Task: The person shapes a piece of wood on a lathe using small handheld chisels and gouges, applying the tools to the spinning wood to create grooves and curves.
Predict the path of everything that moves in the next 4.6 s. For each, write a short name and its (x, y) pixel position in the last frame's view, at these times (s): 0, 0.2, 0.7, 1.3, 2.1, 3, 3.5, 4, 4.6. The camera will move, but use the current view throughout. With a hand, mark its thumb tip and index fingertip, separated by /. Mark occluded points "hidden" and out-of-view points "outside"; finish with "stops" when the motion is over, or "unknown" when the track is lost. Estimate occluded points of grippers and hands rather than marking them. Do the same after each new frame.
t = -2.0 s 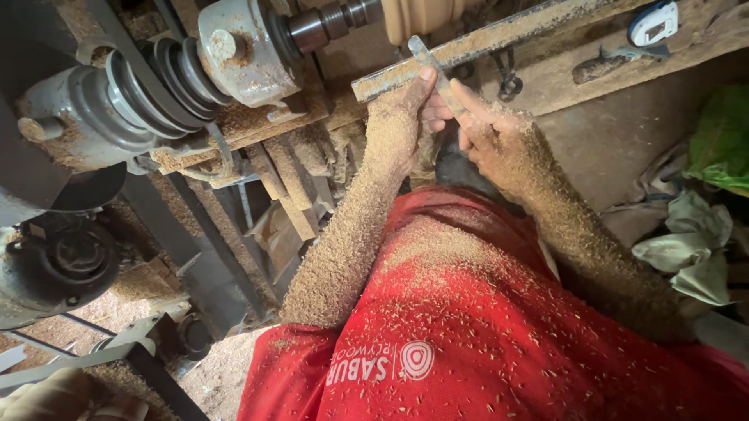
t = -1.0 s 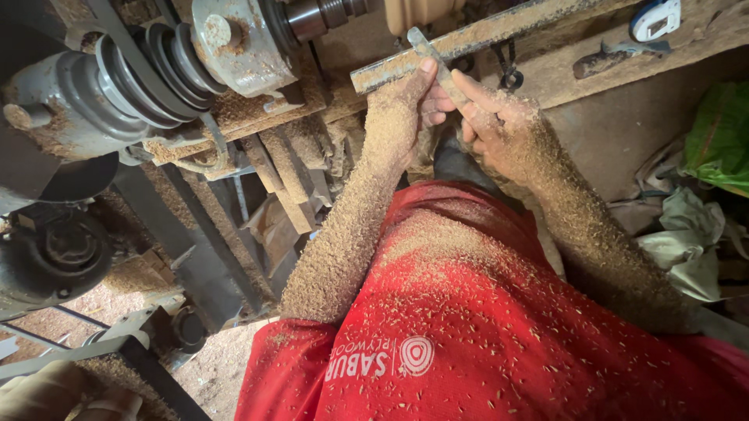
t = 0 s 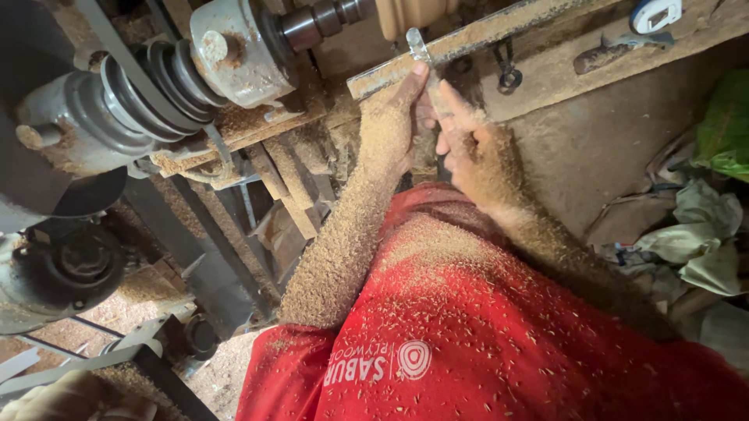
flat double-ended steel chisel: (439, 98) (435, 99) (440, 96) (442, 97) (440, 99) (547, 166) (446, 121) (434, 108) (397, 126)
left hand: (420, 69)/(434, 86) (417, 70)/(430, 79) (416, 71)/(431, 84) (414, 73)/(433, 85) (421, 71)/(432, 81) (532, 181)/(517, 151) (426, 101)/(426, 90) (423, 90)/(430, 89) (397, 93)/(398, 94)
right hand: (445, 117)/(442, 83) (439, 127)/(438, 87) (452, 125)/(446, 83) (461, 124)/(446, 79) (446, 124)/(445, 87) (555, 151)/(544, 125) (449, 134)/(437, 96) (438, 125)/(436, 80) (404, 150)/(409, 87)

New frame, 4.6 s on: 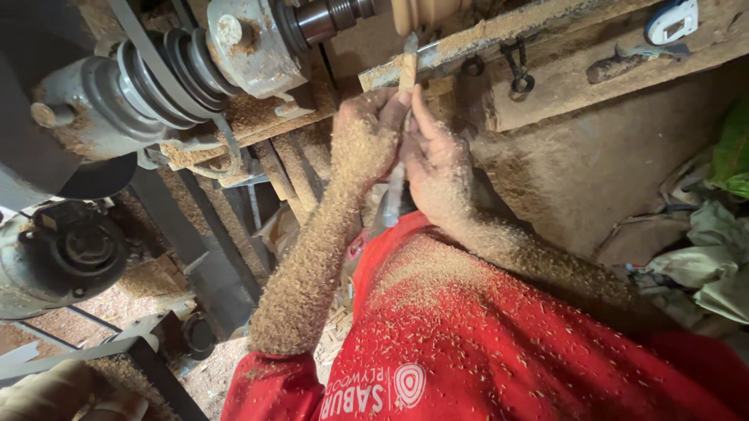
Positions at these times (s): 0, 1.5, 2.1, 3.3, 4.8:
flat double-ended steel chisel: (403, 126) (431, 113) (485, 83) (409, 128) (544, 52)
black metal spring calipers: (472, 62) (472, 62) (472, 62) (472, 62) (454, 74)
left hand: (403, 93)/(405, 96) (419, 81)/(428, 95) (451, 61)/(462, 71) (423, 84)/(423, 93) (455, 104)/(457, 110)
right hand: (408, 151)/(416, 88) (436, 128)/(440, 83) (492, 91)/(474, 68) (414, 143)/(427, 90) (526, 72)/(524, 76)

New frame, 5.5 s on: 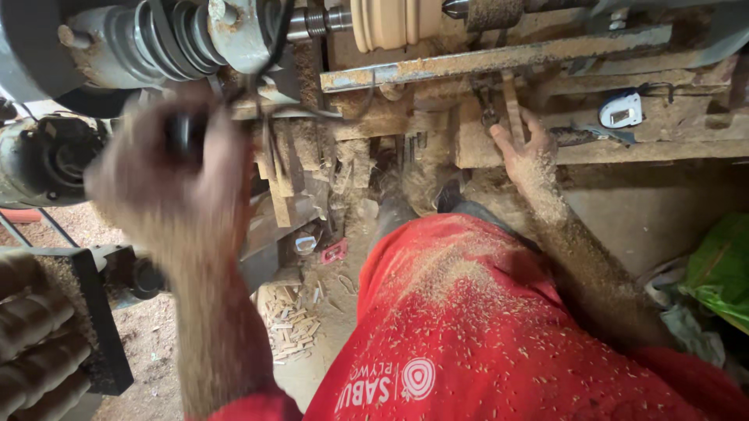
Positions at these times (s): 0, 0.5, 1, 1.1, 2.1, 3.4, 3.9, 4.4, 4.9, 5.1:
flat double-ended steel chisel: (514, 117) (533, 159) (518, 157) (520, 157) (614, 178) (521, 132) (506, 113) (502, 108) stops
black metal spring calipers: (260, 88) (323, 30) (342, 34) (348, 33) (520, 107) (554, 98) stops
left hand: (201, 117)/(204, 109) outside outside (274, 6)/outside (510, 147)/(523, 125) (517, 114)/(524, 118) (491, 83)/(502, 102) (496, 79)/(499, 104) (488, 79)/(494, 101) (484, 79)/(493, 101)
right hand: (494, 128)/(513, 111) (514, 167)/(524, 168) (502, 168)/(510, 164) (502, 168)/(510, 164) (614, 198)/(618, 183) (527, 151)/(530, 120) (511, 133)/(514, 100) (505, 129)/(509, 101) stops

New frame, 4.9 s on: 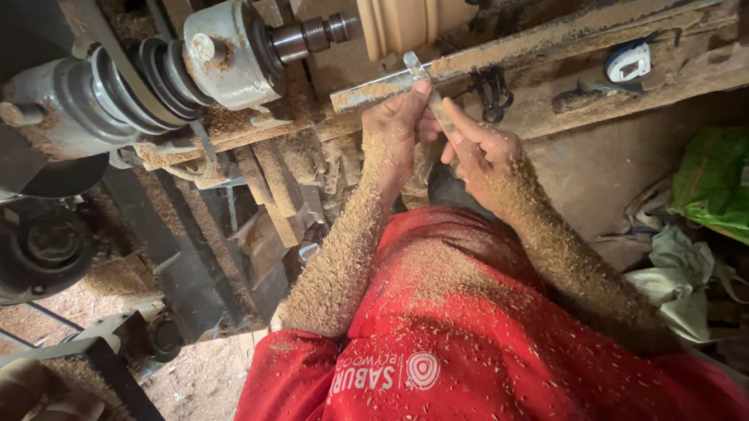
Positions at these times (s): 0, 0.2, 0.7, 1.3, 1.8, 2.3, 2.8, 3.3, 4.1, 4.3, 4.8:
flat double-ended steel chisel: (442, 115) (441, 115) (445, 111) (450, 114) (456, 113) (537, 198) (451, 123) (444, 118) (415, 120) (392, 126) (427, 122)
left hand: (421, 85)/(434, 104) (417, 85)/(433, 104) (419, 86)/(435, 103) (430, 82)/(445, 104) (441, 81)/(451, 106) (500, 229)/(528, 216) (461, 175)/(467, 185) (458, 169)/(463, 179) (409, 162)/(415, 178) (380, 149)/(387, 170) (428, 160)/(435, 176)
right hand: (451, 136)/(445, 102) (453, 138)/(446, 103) (459, 133)/(449, 100) (457, 136)/(455, 104) (460, 138)/(463, 102) (537, 166)/(512, 137) (451, 102)/(459, 62) (437, 99)/(451, 59) (418, 102)/(434, 58) (407, 101)/(425, 57) (424, 113)/(439, 65)

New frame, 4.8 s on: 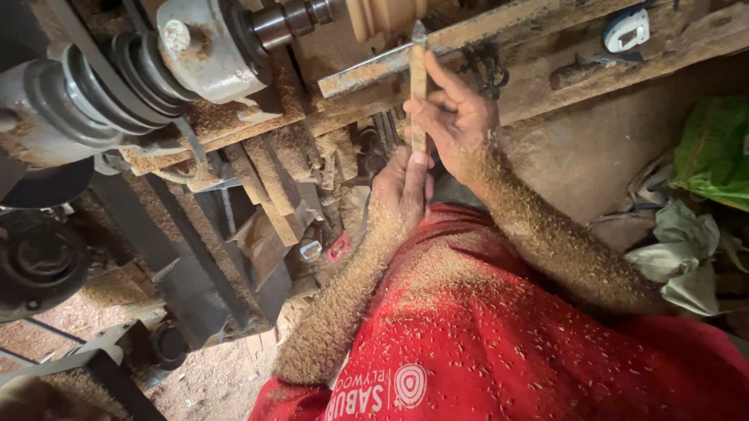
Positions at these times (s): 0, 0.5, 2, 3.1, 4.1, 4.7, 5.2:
flat double-ended steel chisel: (418, 115) (407, 122) (412, 114) (388, 111) (413, 115) (397, 117) (370, 110)
left hand: (421, 154)/(430, 170) (408, 158)/(415, 179) (409, 153)/(421, 177) (371, 143)/(368, 171) (406, 153)/(410, 177) (383, 146)/(382, 174) (351, 124)/(346, 162)
right hand: (414, 106)/(427, 55) (406, 110)/(417, 60) (412, 112)/(426, 58) (389, 112)/(421, 53) (411, 118)/(438, 56) (396, 116)/(430, 54) (385, 111)/(421, 53)

